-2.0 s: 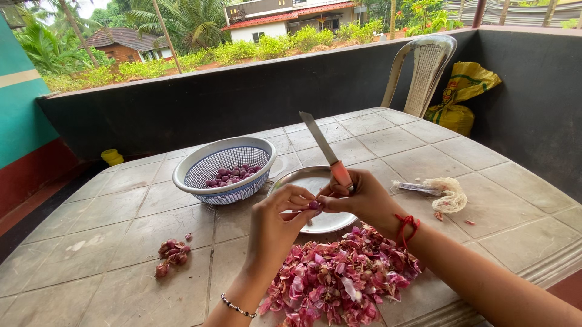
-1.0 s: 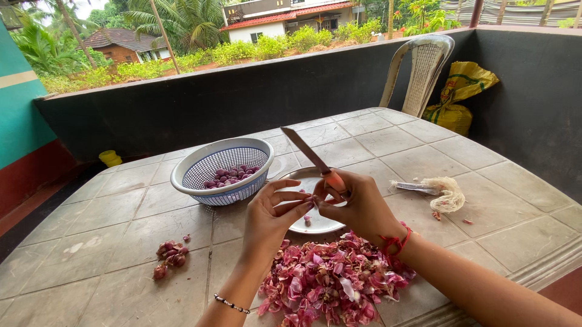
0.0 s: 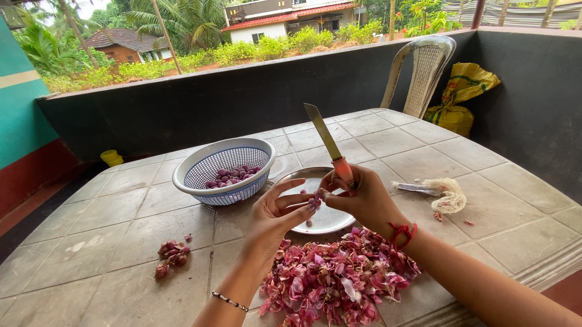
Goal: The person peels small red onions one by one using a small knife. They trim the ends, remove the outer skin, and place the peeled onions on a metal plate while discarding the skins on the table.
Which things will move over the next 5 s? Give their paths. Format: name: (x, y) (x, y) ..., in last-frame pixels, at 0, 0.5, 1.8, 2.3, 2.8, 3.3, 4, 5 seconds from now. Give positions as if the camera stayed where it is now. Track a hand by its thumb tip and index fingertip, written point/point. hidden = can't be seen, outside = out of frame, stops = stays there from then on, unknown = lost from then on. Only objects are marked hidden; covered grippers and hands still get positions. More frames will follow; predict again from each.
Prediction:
small knife with orange handle: (337, 158) (341, 156) (341, 156) (348, 151) (328, 172) (322, 193) (331, 166) (331, 169)
small red onion: (315, 202) (313, 199) (311, 198) (309, 201) (309, 201) (308, 199) (313, 204) (283, 202)
left hand: (314, 211)/(306, 182) (310, 206)/(308, 186) (303, 203)/(307, 193) (304, 205)/(309, 197) (301, 203)/(307, 197) (300, 203)/(307, 199) (308, 211)/(310, 199) (287, 206)/(287, 199)
right hand: (324, 200)/(325, 188) (324, 195)/(334, 189) (325, 195)/(329, 186) (328, 189)/(336, 183) (325, 202)/(316, 193) (320, 205)/(320, 200) (328, 196)/(327, 186) (337, 205)/(336, 201)

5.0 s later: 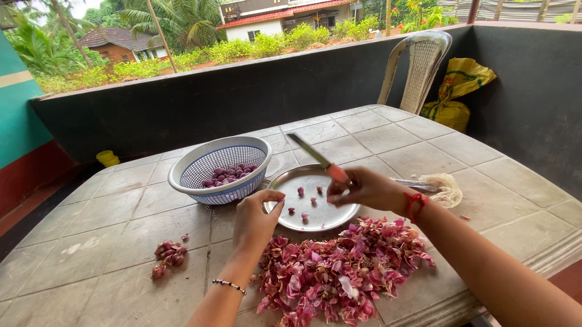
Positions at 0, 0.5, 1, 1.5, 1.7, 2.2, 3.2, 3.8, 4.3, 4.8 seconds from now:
small knife with orange handle: (327, 166) (313, 183) (325, 160) (318, 169) (300, 186) (301, 185) (292, 187) (321, 164) (331, 160) (329, 161)
small red onion: (279, 200) (281, 202) (277, 186) stops
small red onion: (319, 190) (327, 192) (309, 196) (300, 193) (281, 188) (274, 184) (277, 185) (297, 196) (305, 199) (308, 202)
left hand: (283, 204)/(283, 197) (294, 204)/(288, 190) (306, 205)/(305, 193) (298, 202)/(299, 194) (277, 193)/(279, 186) (266, 188)/(271, 182) (270, 191)/(276, 184) (295, 200)/(296, 190) (305, 209)/(301, 202) (308, 209)/(305, 200)
right hand: (333, 203)/(333, 198) (333, 195)/(327, 192) (316, 194)/(325, 195) (313, 193)/(319, 197) (311, 194)/(314, 193) (313, 198)/(312, 185) (308, 203)/(309, 192) (310, 195)/(309, 185) (317, 196)/(323, 186) (317, 198)/(328, 186)

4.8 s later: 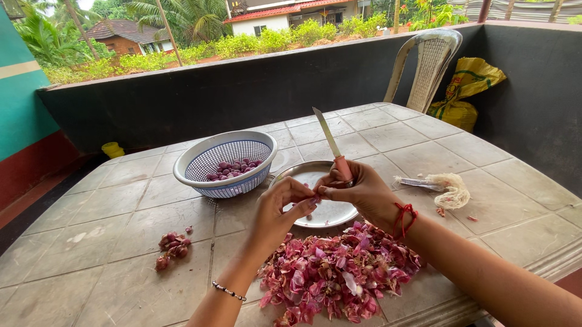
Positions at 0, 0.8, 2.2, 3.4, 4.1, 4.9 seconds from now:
small knife with orange handle: (337, 156) (340, 153) (306, 182) (321, 166) stops
small red onion: (316, 197) (313, 193) (281, 178) (308, 192) (311, 192) (310, 187)
left hand: (315, 204)/(313, 195) (307, 201)/(309, 187) (273, 181)/(272, 172) (304, 200)/(291, 168) (300, 196)/(293, 177) (308, 199)/(292, 164)
right hand: (324, 193)/(336, 182) (323, 189)/(325, 179) (316, 196)/(318, 188) (313, 194)/(311, 183) (321, 193)/(319, 185) (321, 185)/(319, 180)

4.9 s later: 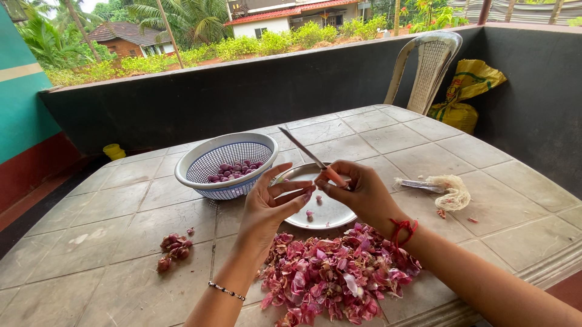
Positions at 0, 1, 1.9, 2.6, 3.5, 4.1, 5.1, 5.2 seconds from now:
left hand: (308, 201)/(292, 166) (309, 201)/(290, 158) (313, 199)/(297, 162) (310, 196)/(293, 164) (313, 197)/(302, 179) (318, 200)/(309, 182) (308, 199)/(302, 182) (305, 198)/(300, 180)
right hand: (321, 187)/(318, 182) (323, 200)/(319, 194) (326, 196)/(323, 194) (326, 194)/(319, 192) (320, 199)/(318, 194) (322, 199)/(322, 192) (325, 193)/(325, 194) (326, 194)/(326, 194)

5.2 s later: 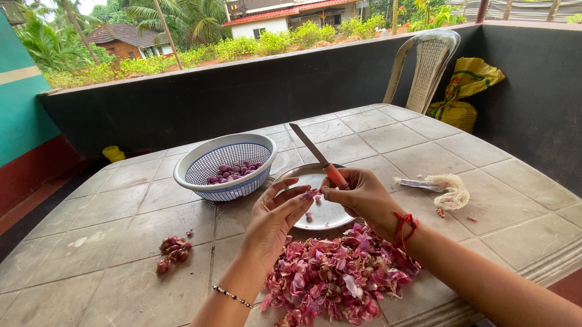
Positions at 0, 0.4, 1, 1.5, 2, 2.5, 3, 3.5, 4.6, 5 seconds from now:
small knife with orange handle: (326, 165) (325, 167) (326, 167) (323, 175) (322, 178) (237, 189) (244, 190) (244, 190) (170, 181) (172, 182)
small red onion: (310, 193) (311, 195) (301, 190) (300, 200) (302, 208) (302, 208) hidden hidden hidden hidden
small peeled onion: hidden hidden hidden (304, 190) (304, 190) (304, 190) (283, 185) hidden hidden hidden
left hand: (304, 198)/(298, 180) (305, 198)/(303, 183) (293, 195)/(295, 187) (304, 199)/(294, 187) (277, 176)/(292, 170) (232, 180)/(244, 180) (237, 179)/(253, 180) (239, 178)/(253, 180) (159, 171)/(176, 167) (161, 171)/(178, 169)
right hand: (324, 193)/(324, 194) (321, 196)/(322, 195) (324, 194)/(324, 194) (323, 208)/(322, 204) (327, 172)/(313, 187) (312, 206)/(311, 181) (290, 193)/(291, 173) (276, 202)/(276, 190) (275, 163)/(275, 161) (241, 145)/(239, 142)

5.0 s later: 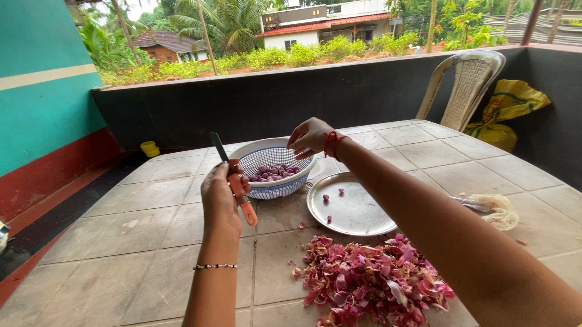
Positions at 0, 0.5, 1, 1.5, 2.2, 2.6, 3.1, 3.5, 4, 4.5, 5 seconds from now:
small knife with orange handle: (233, 176) (236, 176) (236, 176) (198, 175) (188, 173) (190, 201) (212, 186) (341, 181) (376, 178) (381, 187) (376, 200)
left hand: (225, 165)/(239, 164) (227, 164)/(242, 163) (226, 164)/(242, 162) (188, 163)/(200, 161) (179, 161)/(189, 159) (125, 163)/(111, 163) (149, 165)/(151, 154) (316, 212)/(316, 210) (352, 202)/(346, 190) (345, 194)/(343, 189) (342, 200)/(342, 197)
right hand: (291, 148)/(288, 146) (321, 195)/(317, 192) (333, 211)/(329, 206) (345, 194)/(342, 190) (205, 181)/(205, 178) (207, 214)/(211, 215) (217, 203)/(221, 195) (348, 204)/(347, 198) (393, 172)/(384, 179) (385, 194)/(377, 185) (378, 204)/(373, 195)

